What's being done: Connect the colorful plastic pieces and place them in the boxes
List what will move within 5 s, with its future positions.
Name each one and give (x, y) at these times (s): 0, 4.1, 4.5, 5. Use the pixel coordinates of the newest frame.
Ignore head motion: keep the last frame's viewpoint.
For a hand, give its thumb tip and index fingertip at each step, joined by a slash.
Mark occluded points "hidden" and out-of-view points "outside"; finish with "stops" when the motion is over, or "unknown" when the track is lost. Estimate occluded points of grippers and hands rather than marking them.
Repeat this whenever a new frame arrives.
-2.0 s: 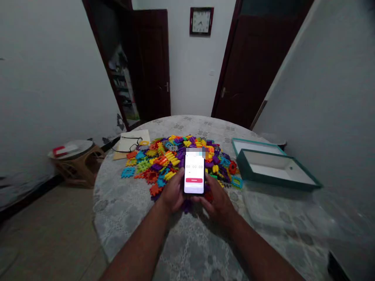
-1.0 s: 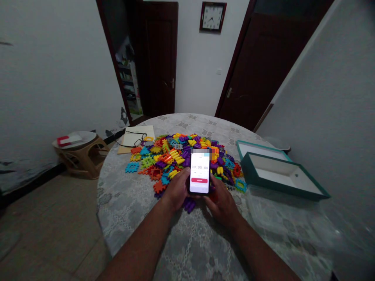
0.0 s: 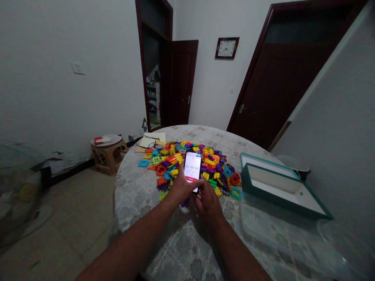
right hand: (196, 195)/(198, 178) (217, 187)/(210, 182) (220, 188)/(215, 178) (213, 187)/(212, 181)

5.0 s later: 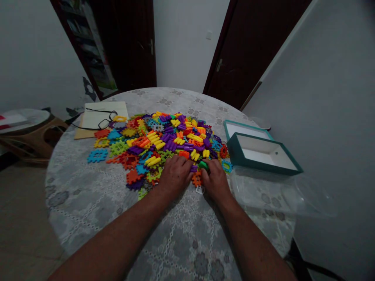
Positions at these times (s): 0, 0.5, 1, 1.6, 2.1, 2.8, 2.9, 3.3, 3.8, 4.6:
green ribbed plastic block: (203, 165) (203, 168) (205, 169) (209, 169) (207, 171) (210, 172) (216, 171) hidden hidden hidden
orange ribbed plastic block: (183, 155) (183, 155) (184, 156) (189, 159) (196, 168) (204, 163) (208, 161) (241, 123) (232, 135) (232, 135)
left hand: (193, 172)/(192, 167) (192, 171)/(196, 163) (185, 164)/(190, 155) (186, 167)/(188, 161) (192, 173)/(200, 167) (187, 163)/(192, 155) (180, 157)/(185, 149) (178, 160)/(185, 152) (178, 153)/(179, 150) (193, 173)/(200, 172)
right hand: (204, 169)/(201, 161) (202, 170)/(199, 167) (201, 169)/(200, 159) (204, 168)/(204, 160) (202, 171)/(200, 158) (200, 167)/(201, 162) (204, 166)/(205, 162) (238, 127)/(240, 123) (245, 125)/(245, 120) (203, 178)/(200, 177)

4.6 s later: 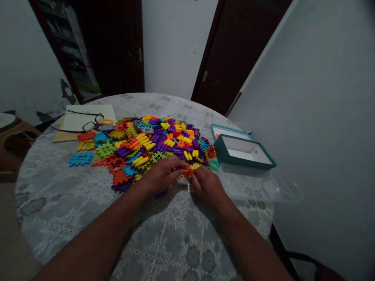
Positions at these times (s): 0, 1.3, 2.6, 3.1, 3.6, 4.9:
orange toothed plastic piece: (187, 173) (186, 182) (184, 183) (185, 179) (183, 180) (183, 183)
yellow toothed plastic piece: (196, 166) (194, 169) (185, 178) (185, 175) (183, 176) (183, 180)
left hand: (183, 170)/(189, 169) (182, 183)/(181, 180) (180, 184)/(181, 183) (185, 182)/(183, 180) (180, 182)/(178, 180) (178, 186)/(180, 184)
right hand: (192, 176)/(190, 176) (196, 173)/(196, 166) (192, 181)/(188, 181) (187, 183)/(184, 175) (201, 169)/(196, 166) (195, 179)/(195, 177)

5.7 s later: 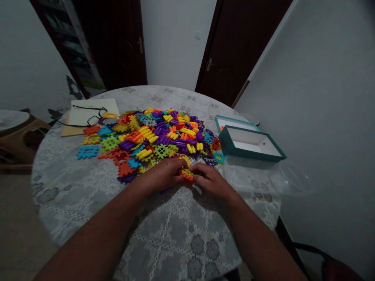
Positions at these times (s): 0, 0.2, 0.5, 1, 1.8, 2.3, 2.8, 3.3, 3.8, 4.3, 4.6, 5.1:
orange toothed plastic piece: (187, 176) (188, 176) (189, 177) (188, 179) (188, 180) (186, 178) (188, 174) (188, 171) (188, 168) (189, 168) (189, 168) (235, 127)
yellow toothed plastic piece: (185, 161) (185, 161) (185, 161) (186, 162) (188, 164) (193, 164) (187, 167) (189, 167) (189, 163) (189, 163) (189, 164) (242, 122)
left hand: (184, 177)/(185, 174) (184, 175)/(184, 173) (184, 178)/(186, 173) (179, 174)/(188, 171) (181, 176)/(185, 173) (180, 174)/(186, 163) (180, 172)/(190, 163) (183, 173)/(190, 158) (185, 170)/(191, 155) (182, 169)/(192, 155) (183, 168)/(192, 156) (183, 158)/(188, 149)
right hand: (195, 176)/(188, 175) (194, 175)/(187, 172) (197, 166)/(191, 163) (189, 171)/(183, 159) (191, 170)/(187, 157) (197, 165)/(195, 169) (192, 168)/(187, 172) (185, 177)/(184, 164) (189, 172)/(187, 160) (189, 171)/(188, 160) (188, 172)/(188, 166) (236, 128)/(239, 128)

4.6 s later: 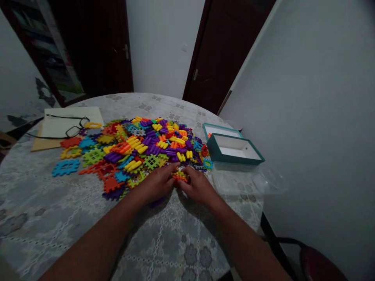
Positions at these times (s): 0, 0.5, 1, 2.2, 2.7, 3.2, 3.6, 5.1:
orange toothed plastic piece: (180, 178) (221, 136) hidden hidden hidden hidden hidden hidden
yellow toothed plastic piece: (180, 174) (227, 132) hidden hidden hidden hidden hidden hidden
left hand: (174, 179)/(183, 166) (174, 168)/(179, 159) (174, 170)/(179, 165) (156, 155)/(161, 152) (141, 156)/(146, 152) (126, 207)/(128, 197) (146, 211)/(150, 198) (161, 190)/(160, 188)
right hand: (179, 182)/(179, 175) (222, 138)/(225, 137) unknown

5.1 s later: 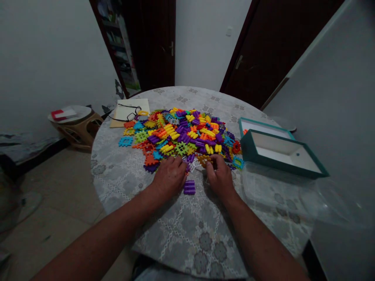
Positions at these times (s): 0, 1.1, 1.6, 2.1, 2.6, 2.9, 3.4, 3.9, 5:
mustard yellow lattice piece: (204, 160) (203, 161) (202, 161) (200, 163) (196, 167) (195, 169) (197, 174) (197, 172) (191, 176)
left hand: (186, 174)/(186, 172) (189, 173)/(186, 166) (184, 167)/(183, 164) (183, 169)/(185, 167) (188, 164)/(190, 162) (184, 168)/(190, 167) (182, 180)/(181, 179) (184, 168)/(183, 172) (161, 170)/(164, 168)
right hand: (209, 163)/(208, 160) (207, 164)/(206, 160) (207, 164)/(205, 160) (205, 165)/(202, 160) (204, 167)/(199, 163) (203, 169)/(199, 165) (203, 172)/(197, 168) (203, 173)/(198, 169) (199, 176)/(193, 169)

